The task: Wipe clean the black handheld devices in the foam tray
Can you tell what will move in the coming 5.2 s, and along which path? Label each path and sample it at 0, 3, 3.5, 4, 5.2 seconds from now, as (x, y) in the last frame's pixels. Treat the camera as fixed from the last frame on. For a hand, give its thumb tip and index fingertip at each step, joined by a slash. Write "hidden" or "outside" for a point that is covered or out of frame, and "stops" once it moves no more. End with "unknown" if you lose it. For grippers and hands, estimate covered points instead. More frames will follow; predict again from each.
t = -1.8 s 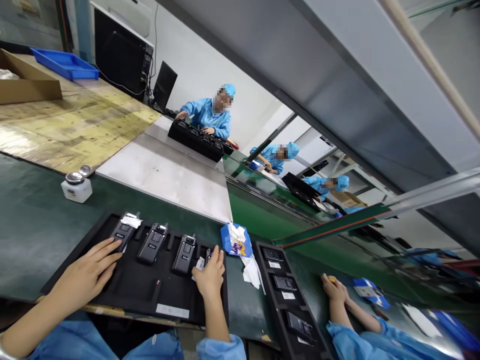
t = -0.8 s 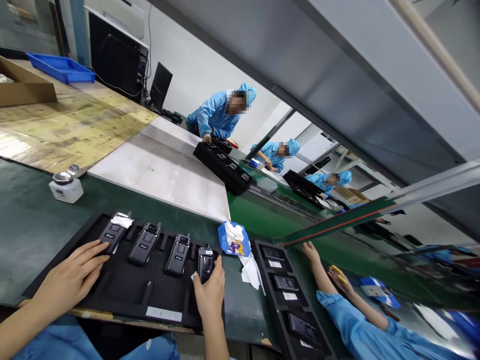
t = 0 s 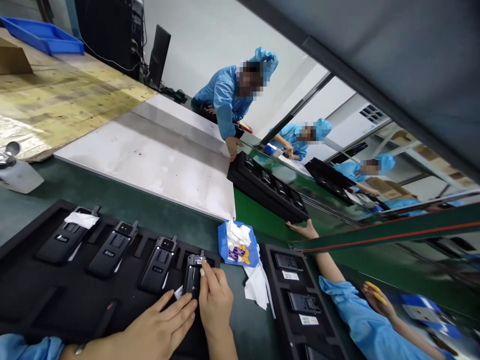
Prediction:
left hand: (178, 344)/(199, 315) (180, 320)/(192, 315) (181, 336)/(195, 317) stops

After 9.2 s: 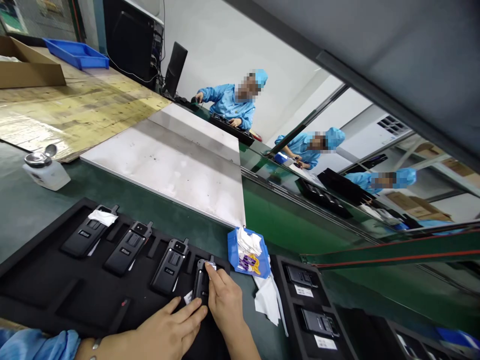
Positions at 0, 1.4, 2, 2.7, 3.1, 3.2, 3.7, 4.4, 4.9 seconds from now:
left hand: (193, 343)/(202, 324) (195, 343)/(201, 324) (194, 346)/(201, 325) (194, 344)/(201, 325) (195, 343)/(200, 326) (195, 343)/(200, 326) (195, 341)/(200, 326) outside/(207, 323) (195, 355)/outside
right hand: (214, 277)/(205, 263) (214, 277)/(205, 264) (212, 276)/(204, 263) (212, 269)/(206, 265) (212, 263)/(205, 264) (213, 264)/(206, 265) (214, 265)/(208, 265) (248, 281)/(247, 284) (200, 353)/(194, 358)

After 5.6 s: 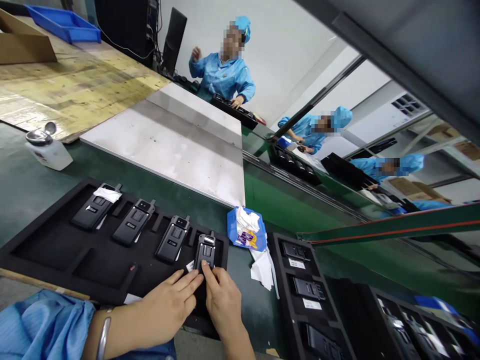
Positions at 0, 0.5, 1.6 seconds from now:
left hand: (191, 310)/(195, 296) (189, 309)/(196, 295) (187, 292)/(196, 292)
right hand: (211, 277)/(203, 262) (212, 277)/(202, 262) (231, 303)/(228, 308)

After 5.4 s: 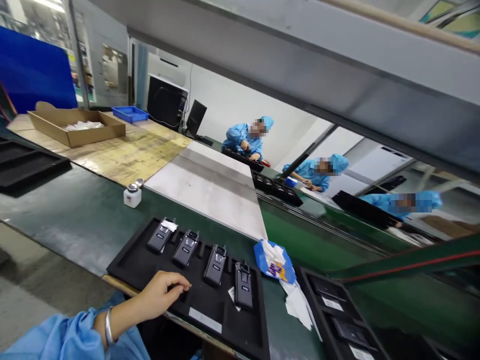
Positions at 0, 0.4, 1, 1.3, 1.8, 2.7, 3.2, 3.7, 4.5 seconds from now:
black handheld radio: (161, 236) (161, 236) (161, 236) (161, 236) (161, 236) (161, 236) (161, 236) (159, 243) (152, 258)
small white wiping cloth: (169, 225) (169, 225) (167, 227) (186, 229) (179, 243) hidden hidden (193, 249) (163, 250)
left hand: (181, 288)/(189, 290) (150, 256)/(159, 250) (151, 265)/(164, 249) (150, 246)/(156, 240) (170, 248)/(178, 236) unknown

